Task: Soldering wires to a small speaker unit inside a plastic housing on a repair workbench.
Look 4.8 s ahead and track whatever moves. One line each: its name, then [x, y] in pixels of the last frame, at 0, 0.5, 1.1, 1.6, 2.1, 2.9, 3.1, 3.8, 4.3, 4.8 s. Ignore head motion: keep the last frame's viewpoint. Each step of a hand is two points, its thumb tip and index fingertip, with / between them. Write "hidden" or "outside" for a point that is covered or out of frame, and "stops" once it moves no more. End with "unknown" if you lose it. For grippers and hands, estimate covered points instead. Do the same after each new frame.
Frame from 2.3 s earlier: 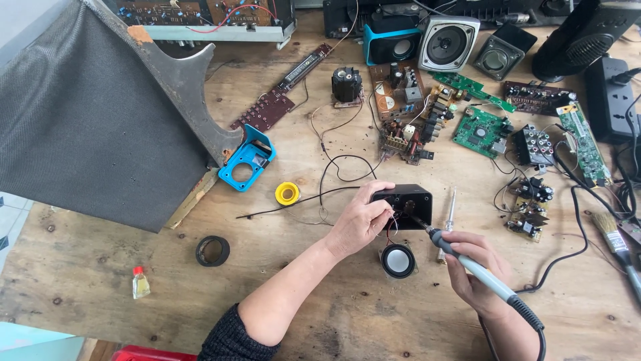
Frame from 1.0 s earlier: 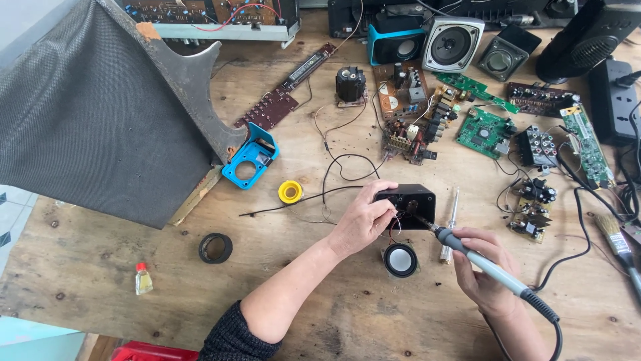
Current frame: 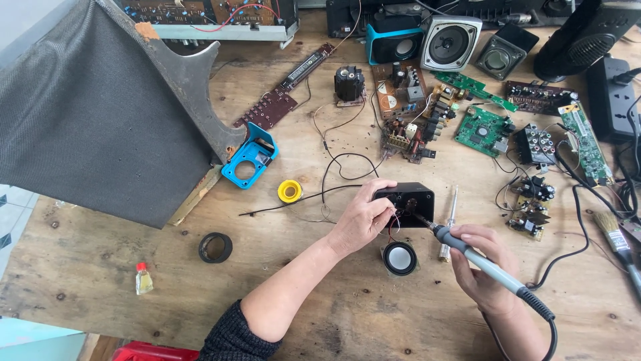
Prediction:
grey soldering iron: [477, 259] [480, 258] [481, 257] [485, 255] [483, 255] [479, 260] [487, 263] [488, 263] [487, 259] [492, 256]

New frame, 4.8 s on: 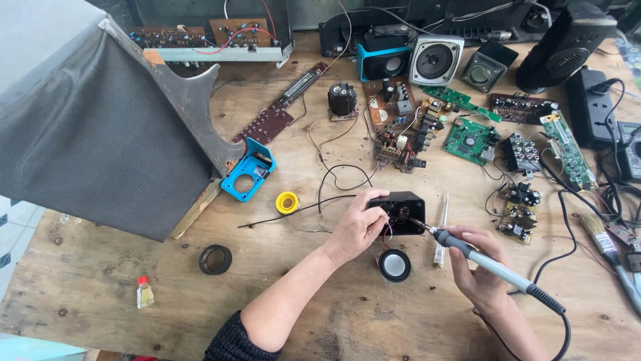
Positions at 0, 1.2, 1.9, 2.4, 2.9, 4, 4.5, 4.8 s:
grey soldering iron: [482, 260] [502, 241] [500, 242] [497, 242] [491, 246] stops
right hand: [451, 248]/[465, 236] [477, 231]/[487, 222] [477, 231]/[483, 221] [474, 233]/[481, 223] [466, 237]/[476, 227] stops

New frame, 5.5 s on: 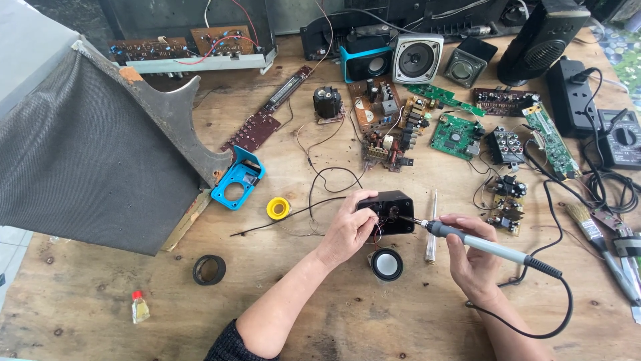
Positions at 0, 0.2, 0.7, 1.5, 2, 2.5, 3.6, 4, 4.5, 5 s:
grey soldering iron: [479, 244] [479, 244] [479, 244] [478, 245] [479, 244] [480, 245] [473, 256] [465, 257] [461, 258] [462, 263]
right hand: [452, 235]/[461, 224] [452, 235]/[461, 224] [452, 236]/[461, 223] [452, 237]/[460, 223] [453, 236]/[462, 223] [455, 237]/[462, 225] [442, 245]/[453, 235] [434, 247]/[446, 236] [426, 247]/[436, 235] [428, 252]/[436, 241]

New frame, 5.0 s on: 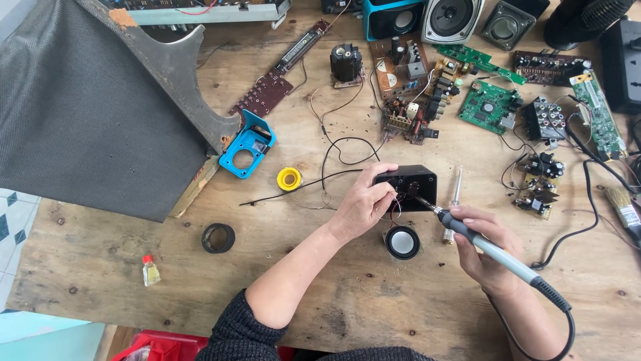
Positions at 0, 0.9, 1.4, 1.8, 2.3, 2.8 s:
grey soldering iron: [487, 247] [479, 247] stops

